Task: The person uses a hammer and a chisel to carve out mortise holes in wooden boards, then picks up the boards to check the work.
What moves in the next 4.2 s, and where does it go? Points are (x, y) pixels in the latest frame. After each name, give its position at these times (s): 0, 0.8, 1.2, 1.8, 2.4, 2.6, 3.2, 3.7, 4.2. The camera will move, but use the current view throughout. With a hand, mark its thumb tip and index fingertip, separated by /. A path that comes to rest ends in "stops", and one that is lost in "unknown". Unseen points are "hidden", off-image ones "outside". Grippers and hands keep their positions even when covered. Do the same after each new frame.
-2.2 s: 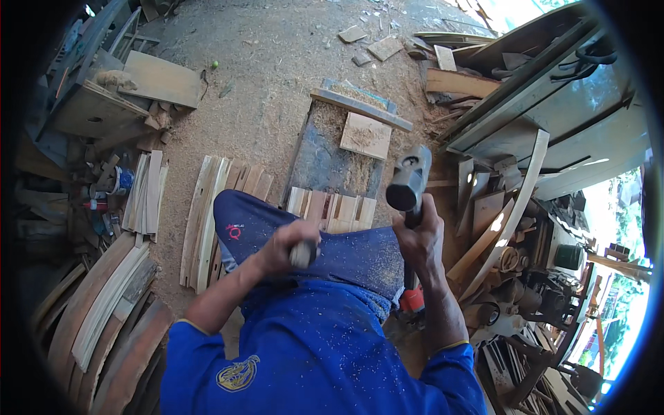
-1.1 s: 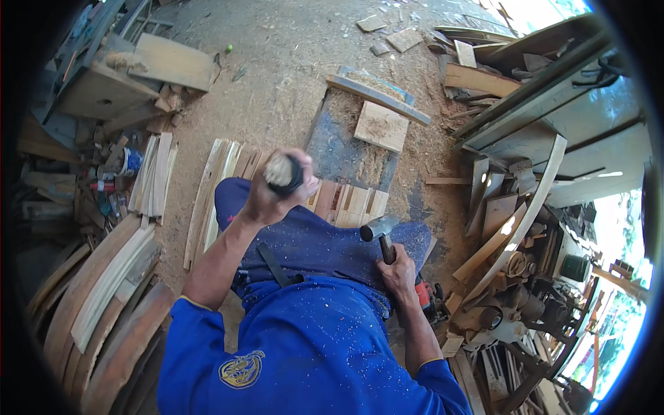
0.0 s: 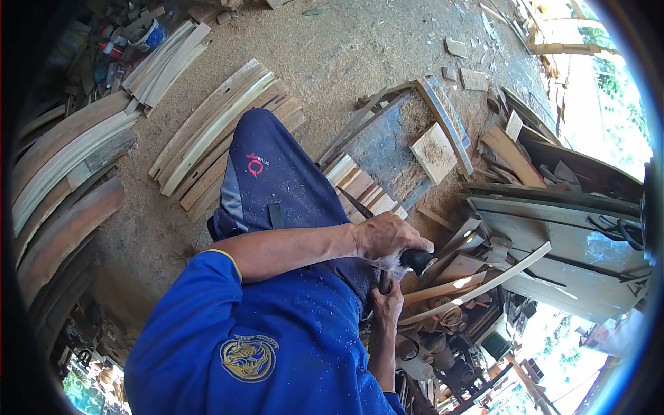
steel hammer with wooden handle: (385, 280) (389, 281) (471, 309) (412, 219) (419, 267) (426, 292) (402, 288) (394, 280) (397, 278)
chisel with black handle: (391, 241) (395, 234) (395, 228) (372, 201) (399, 234) (412, 140) (420, 166) (406, 149) (408, 164)
left hand: (407, 269)/(431, 249) (411, 262)/(426, 247) (409, 252)/(423, 236) (382, 224)/(395, 206) (407, 254)/(422, 237) (428, 178)/(433, 130) (436, 198)/(437, 172) (423, 174)/(420, 157) (422, 191)/(425, 172)
right hand: (378, 286)/(387, 282) (381, 288)/(391, 285) (441, 295)/(446, 295) (412, 246)/(424, 240) (397, 276)/(410, 275) (401, 290)/(410, 289) (385, 294)/(394, 292) (380, 291)/(391, 283) (383, 287)/(395, 280)

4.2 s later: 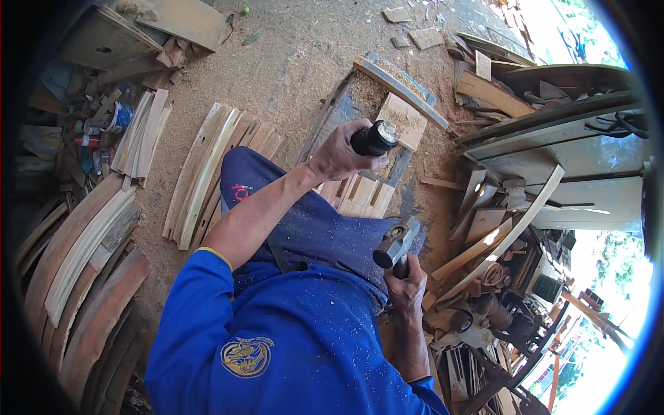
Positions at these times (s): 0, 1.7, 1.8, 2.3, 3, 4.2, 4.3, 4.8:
steel hammer with wooden handle: (398, 255) (405, 207) (406, 204) (390, 120) (391, 145) stops
chisel with black handle: (363, 144) (338, 154) (338, 155) (330, 205) (356, 223) (334, 203) (337, 206) (353, 212)
left hand: (385, 163)/(384, 145) (360, 171)/(346, 145) (361, 171)/(347, 146) (336, 221)/(352, 201) (375, 253)/(384, 233) (354, 211)/(343, 207) (351, 214)/(340, 211) (363, 226)/(361, 203)
right hand: (391, 268)/(400, 258) (399, 228)/(410, 219) (399, 226)/(411, 217) (385, 140)/(397, 137) (375, 266)/(394, 229) (341, 221)/(354, 200) (337, 229)/(350, 205) (376, 241)/(361, 216)

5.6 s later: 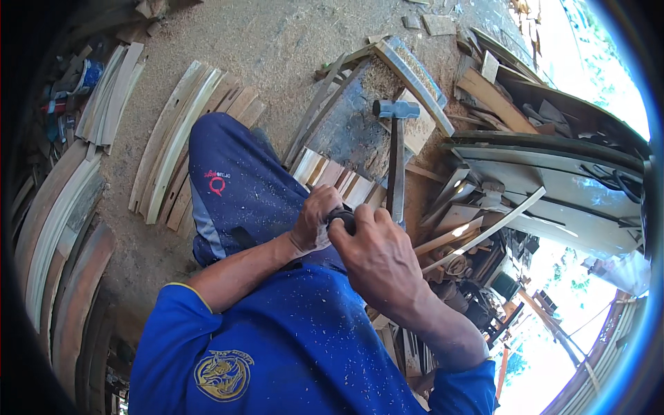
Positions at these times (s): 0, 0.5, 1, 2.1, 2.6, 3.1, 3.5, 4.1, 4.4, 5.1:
chisel with black handle: (339, 217) (333, 228) (384, 186) (420, 100) (432, 108) stops
bunch of short mortised boards: (336, 181) (336, 181) (336, 181) (334, 186) (334, 204) (316, 210) (315, 201) (312, 204) (323, 231) (303, 238)
left hand: (350, 218)/(341, 213) (358, 235)/(339, 226) (374, 221)/(387, 213) (340, 195)/(337, 167) (339, 197)/(336, 167) (312, 170)/(301, 141) (277, 197)/(257, 166) (259, 187)/(244, 166) (281, 221)/(275, 203) (302, 249)/(295, 231)
right hand: (357, 246)/(353, 227) (333, 272)/(337, 255) (381, 231)/(399, 205) (421, 122)/(440, 107) (332, 236)/(351, 217) (318, 235)/(342, 226) (317, 250)/(333, 243) (326, 249)/(353, 236) (344, 282)/(358, 268) (304, 271)/(324, 247)

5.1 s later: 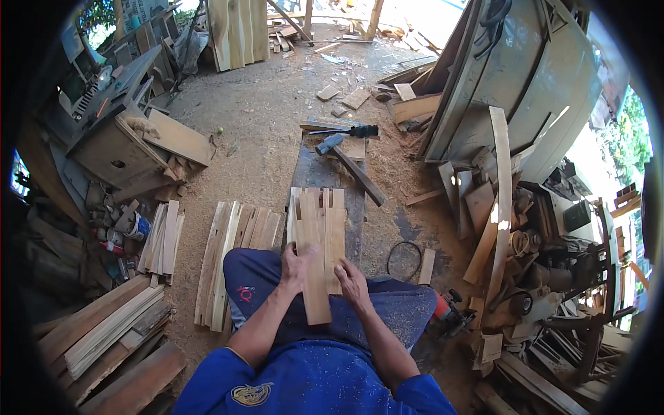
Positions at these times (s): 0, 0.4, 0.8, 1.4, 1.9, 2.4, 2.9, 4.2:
bunch of short mortised boards: (316, 245) (313, 237) (316, 240) (321, 238) (320, 251) (362, 251) (395, 258) hidden
left hand: (315, 247)/(310, 244) (294, 226)/(289, 229) (314, 238)/(290, 231) (317, 235)/(298, 238) (316, 246)/(303, 248) (358, 236)/(356, 236) (406, 244)/(392, 235) (316, 228)/(312, 223)
right hand: (333, 276)/(346, 258) (331, 261)/(351, 239) (365, 259)/(377, 252) (327, 251)/(339, 245) (323, 260)/(339, 258) (369, 270)/(358, 260) (414, 261)/(399, 255) (373, 202)/(378, 189)

